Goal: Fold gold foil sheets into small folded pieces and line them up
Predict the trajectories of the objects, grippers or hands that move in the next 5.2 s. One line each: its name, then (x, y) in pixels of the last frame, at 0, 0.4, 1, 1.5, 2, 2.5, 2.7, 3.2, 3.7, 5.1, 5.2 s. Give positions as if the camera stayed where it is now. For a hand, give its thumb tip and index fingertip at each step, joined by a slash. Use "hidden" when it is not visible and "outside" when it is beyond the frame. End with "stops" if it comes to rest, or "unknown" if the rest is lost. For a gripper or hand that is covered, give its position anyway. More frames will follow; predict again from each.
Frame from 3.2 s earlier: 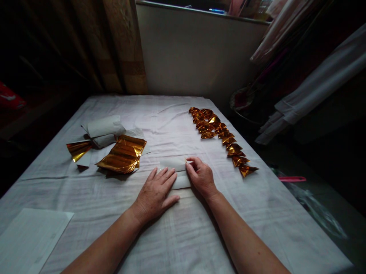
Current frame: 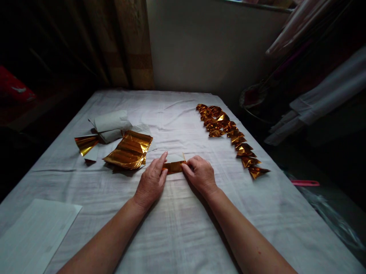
gold foil sheet with white backing: (174, 164) (173, 163) (172, 163) (172, 163) (172, 166) (173, 171) (174, 179) (176, 180) (174, 180) (174, 174) (174, 174)
left hand: (164, 169)/(167, 152) (170, 175)/(175, 171) (177, 182)/(178, 171) (176, 186)/(175, 172) (162, 190)/(162, 177) (172, 191)/(173, 175) (173, 204)/(175, 183) (167, 198)/(172, 184) (168, 192)/(167, 188) (166, 180)/(164, 184) (165, 181)/(164, 184)
right hand: (183, 164)/(186, 169) (183, 163)/(187, 168) (185, 166)/(181, 161) (182, 184)/(180, 167) (182, 185)/(180, 168) (185, 189)/(182, 173) (181, 200)/(178, 180) (182, 201)/(182, 180) (180, 194)/(179, 183) (173, 183)/(175, 186) (171, 183)/(175, 186)

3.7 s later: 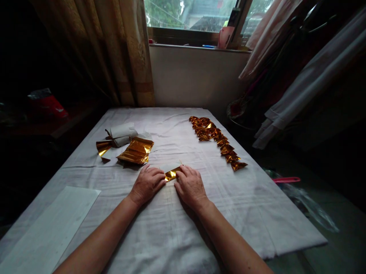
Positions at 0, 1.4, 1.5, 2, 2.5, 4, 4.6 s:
left hand: (166, 180)/(166, 178) (165, 173)/(163, 175) (164, 173)/(163, 175) (164, 172)/(163, 174) (163, 172)/(165, 174) (169, 177)/(171, 173) (166, 175)/(169, 173)
right hand: (176, 182)/(175, 175) (170, 174)/(172, 177) (169, 175)/(172, 177) (170, 180)/(165, 175) (175, 182)/(169, 179) (186, 178)/(178, 167) (179, 177)/(175, 175)

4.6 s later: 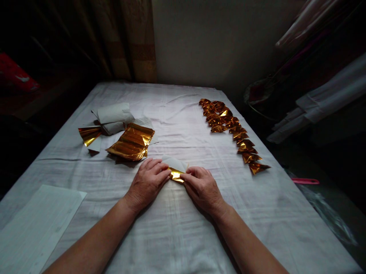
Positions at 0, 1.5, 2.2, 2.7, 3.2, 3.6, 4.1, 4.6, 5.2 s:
left hand: (168, 176)/(172, 174) (172, 185)/(178, 178) (172, 184)/(177, 180) (166, 179)/(173, 175) (161, 173)/(166, 168) (165, 177)/(168, 170) (166, 177)/(167, 175) (167, 175)/(166, 175) (166, 171)/(160, 175)
right hand: (185, 180)/(180, 177) (179, 172)/(184, 174) (183, 169)/(184, 172) (178, 180)/(175, 175) (173, 181)/(178, 174) (174, 178)/(178, 176) (181, 178)/(179, 174) (181, 174)/(180, 175) (181, 168)/(183, 172)

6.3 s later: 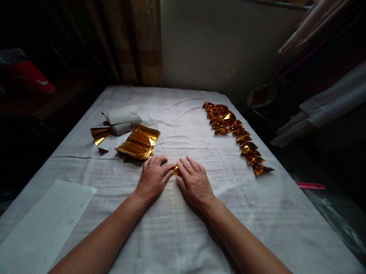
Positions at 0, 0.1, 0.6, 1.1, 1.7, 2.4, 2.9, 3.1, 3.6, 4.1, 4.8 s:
gold foil sheet with white backing: (176, 170) (175, 171) (177, 170) (179, 169) (178, 171) (184, 174) (185, 174) (182, 170) (180, 170) stops
left hand: (172, 170)/(175, 166) (172, 170)/(175, 166) (167, 172)/(172, 166) (177, 185)/(180, 172) (172, 176)/(173, 175) (181, 174)/(182, 171) (182, 176)/(180, 176) (178, 173)/(178, 174) (177, 189)/(183, 180) (175, 189)/(180, 184) (173, 191)/(181, 183)
right hand: (178, 176)/(177, 164) (174, 182)/(174, 166) (184, 183)/(186, 166) (184, 182)/(185, 165) (185, 182)/(186, 166) (193, 180)/(186, 170) (198, 179)/(185, 168) (191, 178)/(185, 175) (187, 182)/(182, 180) (188, 181)/(183, 178) (181, 176)/(180, 175)

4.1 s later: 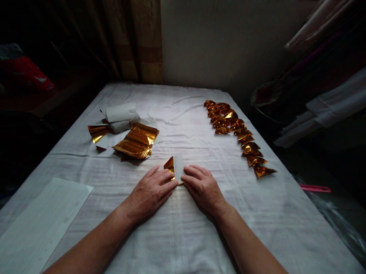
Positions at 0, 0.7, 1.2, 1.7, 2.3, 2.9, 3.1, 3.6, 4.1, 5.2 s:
left hand: (172, 189)/(178, 184) (170, 191)/(178, 183) (171, 190)/(178, 186) (170, 190)/(176, 187) (170, 188)/(173, 186) (174, 182)/(173, 179) (174, 176)/(172, 177) (180, 183)/(182, 179) (179, 184)/(180, 178) (175, 185)/(182, 181)
right hand: (186, 181)/(180, 178) (179, 176)/(178, 175) (180, 175)/(180, 166) (189, 165)/(183, 156) (185, 158)/(184, 152) (189, 165)/(187, 158) (190, 170)/(190, 170) (196, 171)/(191, 169) (190, 174)/(190, 176) (188, 170)/(188, 169)

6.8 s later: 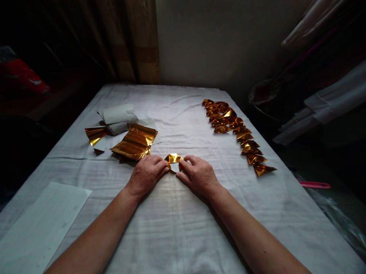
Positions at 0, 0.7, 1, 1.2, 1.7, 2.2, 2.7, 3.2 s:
left hand: (168, 167)/(165, 167) (166, 163)/(164, 166) (167, 161)/(164, 165) (166, 160)/(165, 161) (166, 160)/(167, 161) (166, 160)/(167, 161) (174, 174)/(178, 160) (170, 165)/(170, 162)
right hand: (178, 172)/(180, 166) (183, 161)/(183, 164) (182, 160)/(184, 163) (182, 159)/(184, 161) (181, 161)/(179, 154) (179, 173)/(179, 157) (178, 174)/(179, 156) (179, 168)/(178, 156)

